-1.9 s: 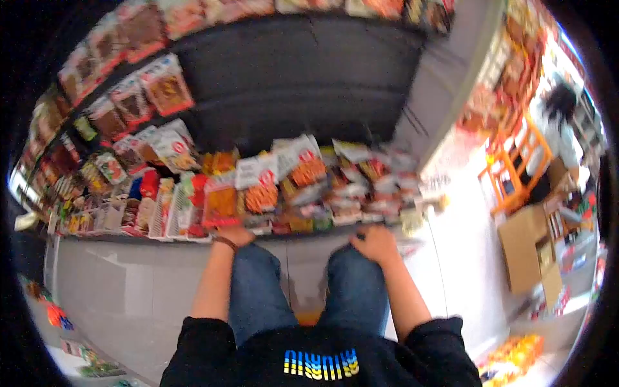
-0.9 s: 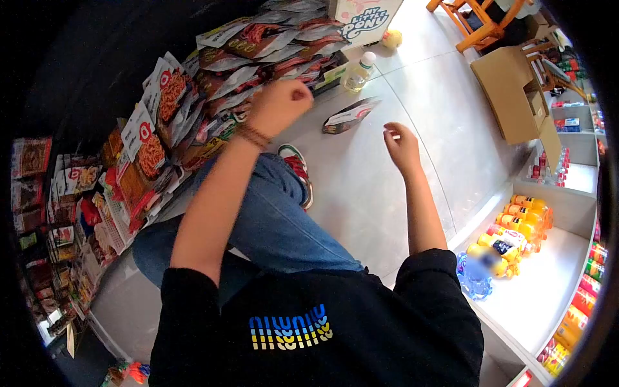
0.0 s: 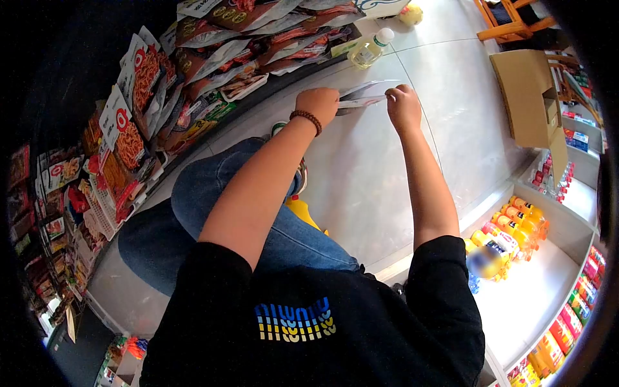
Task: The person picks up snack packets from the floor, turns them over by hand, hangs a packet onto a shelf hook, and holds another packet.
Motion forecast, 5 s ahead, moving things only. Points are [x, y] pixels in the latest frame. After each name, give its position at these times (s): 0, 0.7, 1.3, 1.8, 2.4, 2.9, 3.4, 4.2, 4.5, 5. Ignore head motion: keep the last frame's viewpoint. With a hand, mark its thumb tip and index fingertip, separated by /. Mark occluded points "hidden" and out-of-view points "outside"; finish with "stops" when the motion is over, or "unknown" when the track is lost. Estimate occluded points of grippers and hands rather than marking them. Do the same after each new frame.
white and black beef snack packet with red mascot: [360, 103] [387, 129] [309, 200] [53, 272] hidden [42, 140] [58, 118] [65, 113] [64, 115] [71, 108]
left hand: [336, 102]/[334, 102] [341, 103]/[337, 99] [201, 168]/[232, 129] [76, 259]/[92, 225] [31, 252]/[39, 229] [40, 202]/[53, 190] [57, 185]/[69, 164] [56, 184]/[68, 163] [55, 183]/[68, 161] [61, 172]/[75, 149]
right hand: [392, 96]/[389, 94] [432, 121]/[431, 116] [569, 217]/[576, 143] unknown

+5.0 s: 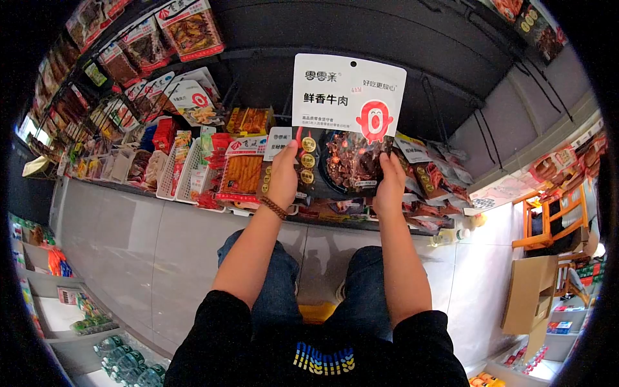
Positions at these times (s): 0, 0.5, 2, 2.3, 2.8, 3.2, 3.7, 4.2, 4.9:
white and black beef snack packet with red mascot: [346, 127] [347, 126] [364, 81] [367, 83] [369, 86] [366, 88] [362, 96] stops
left hand: [290, 140]/[308, 143] [290, 141]/[305, 146] [286, 101]/[307, 109] [295, 103]/[314, 118] [297, 106]/[310, 109] unknown
right hand: [383, 155]/[376, 150] [384, 155]/[376, 151] [408, 129]/[408, 116] [409, 132]/[408, 119] [411, 134]/[410, 122] [409, 134]/[408, 121] [407, 138]/[404, 126] [405, 137]/[407, 122] [392, 142]/[396, 123]

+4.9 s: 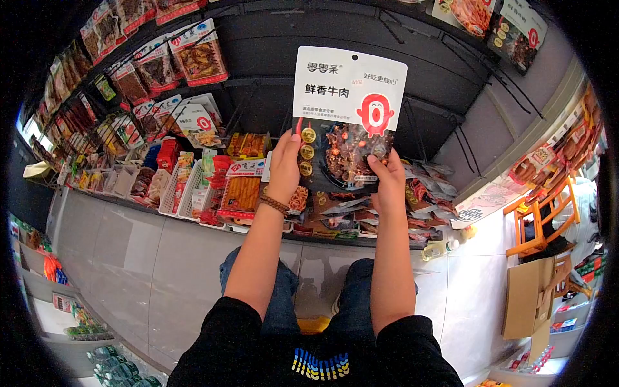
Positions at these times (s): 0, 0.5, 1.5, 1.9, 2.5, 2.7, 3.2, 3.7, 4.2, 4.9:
white and black beef snack packet with red mascot: [347, 119] [358, 117] [351, 114] [331, 116] [329, 118] [329, 117] [321, 124] [311, 124] [308, 123] [324, 127]
left hand: [296, 134]/[299, 130] [306, 141]/[298, 123] [349, 162]/[335, 134] [343, 157]/[322, 128] [335, 156]/[322, 127] [332, 154]/[321, 126] [308, 145]/[320, 132] [283, 138]/[310, 134] [266, 136]/[296, 130] [270, 140]/[300, 132]
right hand: [370, 156]/[373, 140] [376, 155]/[380, 142] [359, 157]/[368, 142] [341, 167]/[348, 145] [329, 181]/[340, 146] [329, 184]/[340, 147] [331, 184]/[336, 148] [345, 171]/[351, 145] [366, 154]/[369, 137] [364, 153]/[358, 145]

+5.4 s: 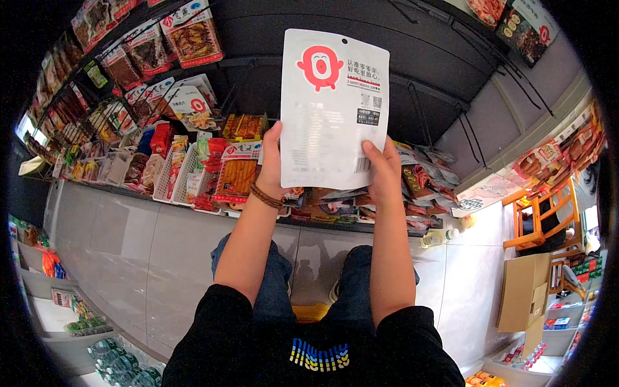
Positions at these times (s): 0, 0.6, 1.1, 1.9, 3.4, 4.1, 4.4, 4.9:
left hand: [277, 121]/[309, 115] [291, 124]/[293, 138] [291, 123]/[293, 139] [289, 119]/[297, 131] [287, 123]/[296, 128] [296, 128]/[293, 138] [307, 135]/[299, 135] [310, 137]/[302, 133]

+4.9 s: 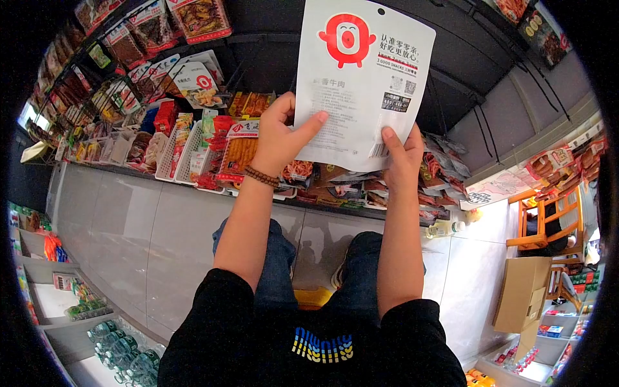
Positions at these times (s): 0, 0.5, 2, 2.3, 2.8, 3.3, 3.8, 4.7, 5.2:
white and black beef snack packet with red mascot: [359, 86] [359, 85] [354, 85] [353, 86] [358, 85] [359, 84] [355, 84] [350, 88] [348, 95]
left hand: [324, 116]/[315, 110] [322, 112]/[319, 100] [299, 102]/[309, 103] [300, 101]/[310, 101] [299, 103]/[310, 100] [298, 105]/[307, 102] [295, 105]/[304, 102] [295, 100]/[302, 102] [298, 99]/[306, 109]
right hand: [386, 128]/[392, 114] [385, 131]/[393, 116] [379, 132]/[383, 119] [378, 132]/[382, 120] [380, 132]/[383, 119] [378, 134]/[382, 119] [376, 137]/[381, 122] [370, 138]/[377, 124] [373, 134]/[377, 123]

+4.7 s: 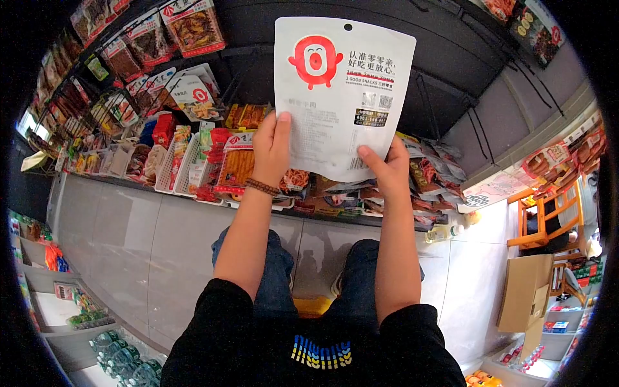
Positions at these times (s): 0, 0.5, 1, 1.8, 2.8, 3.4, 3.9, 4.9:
white and black beef snack packet with red mascot: [339, 99] [338, 105] [336, 108] [336, 105] [376, 93] [362, 89] [330, 91] [316, 92]
left hand: [286, 113]/[293, 115] [289, 112]/[297, 121] [290, 110]/[301, 114] [291, 110]/[302, 112] [335, 140]/[326, 114] [358, 156]/[345, 123] [339, 140]/[326, 114] [288, 115]/[306, 113]
right hand: [361, 148]/[368, 133] [364, 143]/[368, 132] [366, 141]/[367, 132] [366, 141]/[369, 126] [378, 133]/[389, 123] [358, 140]/[376, 121] [333, 155]/[346, 123] [331, 160]/[338, 129]

